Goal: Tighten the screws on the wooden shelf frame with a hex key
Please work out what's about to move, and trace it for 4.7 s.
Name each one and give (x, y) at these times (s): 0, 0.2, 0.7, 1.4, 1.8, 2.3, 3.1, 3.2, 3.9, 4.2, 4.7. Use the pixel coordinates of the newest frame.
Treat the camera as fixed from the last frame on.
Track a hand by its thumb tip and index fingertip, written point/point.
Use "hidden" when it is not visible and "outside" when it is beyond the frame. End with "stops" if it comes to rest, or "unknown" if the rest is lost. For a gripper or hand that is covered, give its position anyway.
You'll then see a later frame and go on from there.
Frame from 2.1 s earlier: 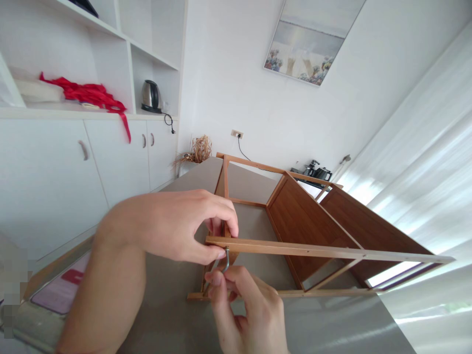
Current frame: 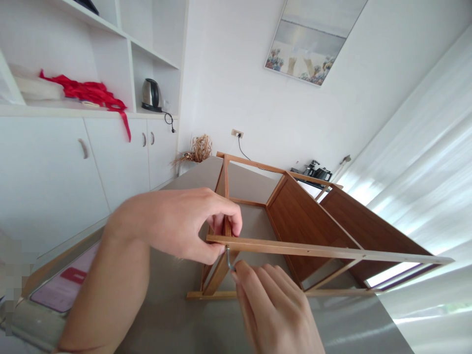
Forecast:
silver L-shaped hex key: (230, 265) (227, 264) (225, 263) (230, 263) (230, 266) (231, 266) (230, 264) (229, 263) (225, 263) (211, 277) (232, 262)
right hand: (241, 279)/(233, 277) (221, 280)/(211, 283) (213, 273)/(196, 278) (239, 272)/(232, 263) (242, 275)/(234, 272) (260, 279)/(242, 272) (251, 272)/(239, 283) (238, 275)/(233, 294) (214, 279)/(201, 281) (210, 289)/(195, 285) (247, 274)/(234, 262)

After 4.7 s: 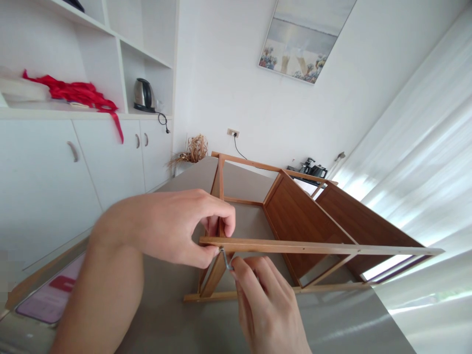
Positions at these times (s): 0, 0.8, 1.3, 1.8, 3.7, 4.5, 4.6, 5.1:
right hand: (243, 274)/(230, 263) (260, 276)/(239, 264) (264, 272)/(243, 268) (255, 273)/(241, 261) (205, 284)/(193, 285) (230, 280)/(222, 276) (231, 280)/(223, 278) (229, 276)/(219, 287)

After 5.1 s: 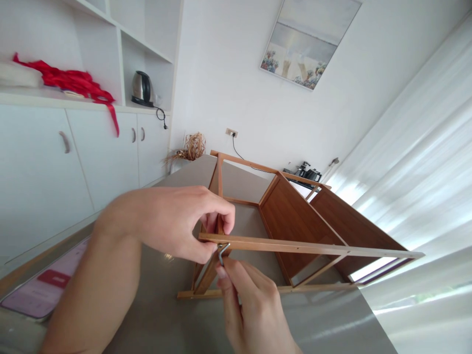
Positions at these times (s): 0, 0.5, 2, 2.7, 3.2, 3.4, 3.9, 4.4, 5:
silver L-shaped hex key: (221, 257) (222, 262) (217, 261) (214, 265) (222, 261) stops
right hand: (226, 272)/(216, 283) (230, 275)/(218, 275) (202, 272)/(192, 272) (198, 278)/(188, 280) (218, 276)/(210, 267) (223, 276)/(215, 261) (231, 276)/(222, 260) (252, 277)/(236, 259) (252, 278)/(235, 261)

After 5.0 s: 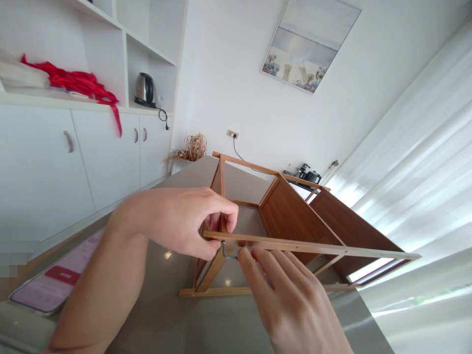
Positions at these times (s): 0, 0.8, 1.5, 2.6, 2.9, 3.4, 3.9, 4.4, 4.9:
right hand: (255, 274)/(238, 258) (209, 277)/(201, 279) (235, 269)/(226, 264) (257, 270)/(240, 264) (258, 271)/(239, 270) (259, 271)/(246, 272) (216, 273)/(208, 279) (213, 274)/(203, 274) (223, 275)/(213, 278)

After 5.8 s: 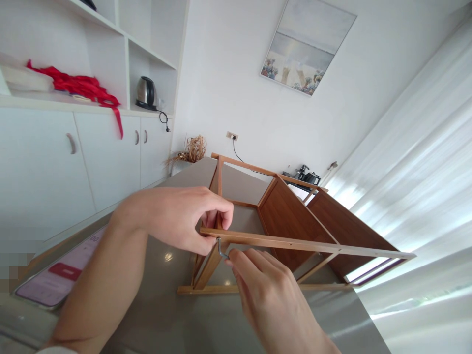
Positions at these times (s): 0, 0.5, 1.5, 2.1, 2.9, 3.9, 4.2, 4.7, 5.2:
right hand: (236, 264)/(229, 273) (252, 269)/(241, 283) (218, 268)/(210, 276) (223, 270)/(217, 275) (240, 265)/(230, 260) (220, 268)/(213, 271) (222, 272)/(217, 268) (232, 268)/(223, 260) (247, 265)/(231, 260)

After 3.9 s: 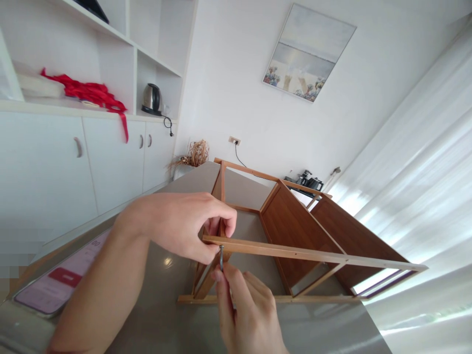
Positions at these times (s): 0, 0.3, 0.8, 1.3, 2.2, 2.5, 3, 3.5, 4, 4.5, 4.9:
right hand: (224, 277)/(216, 280) (226, 281)/(221, 276) (236, 277)/(227, 268) (251, 274)/(235, 268) (231, 274)/(228, 285) (224, 274)/(217, 279) (229, 273)/(220, 269) (228, 271)/(221, 262) (228, 272)/(221, 266) (228, 270)/(221, 261) (228, 278)/(220, 273)

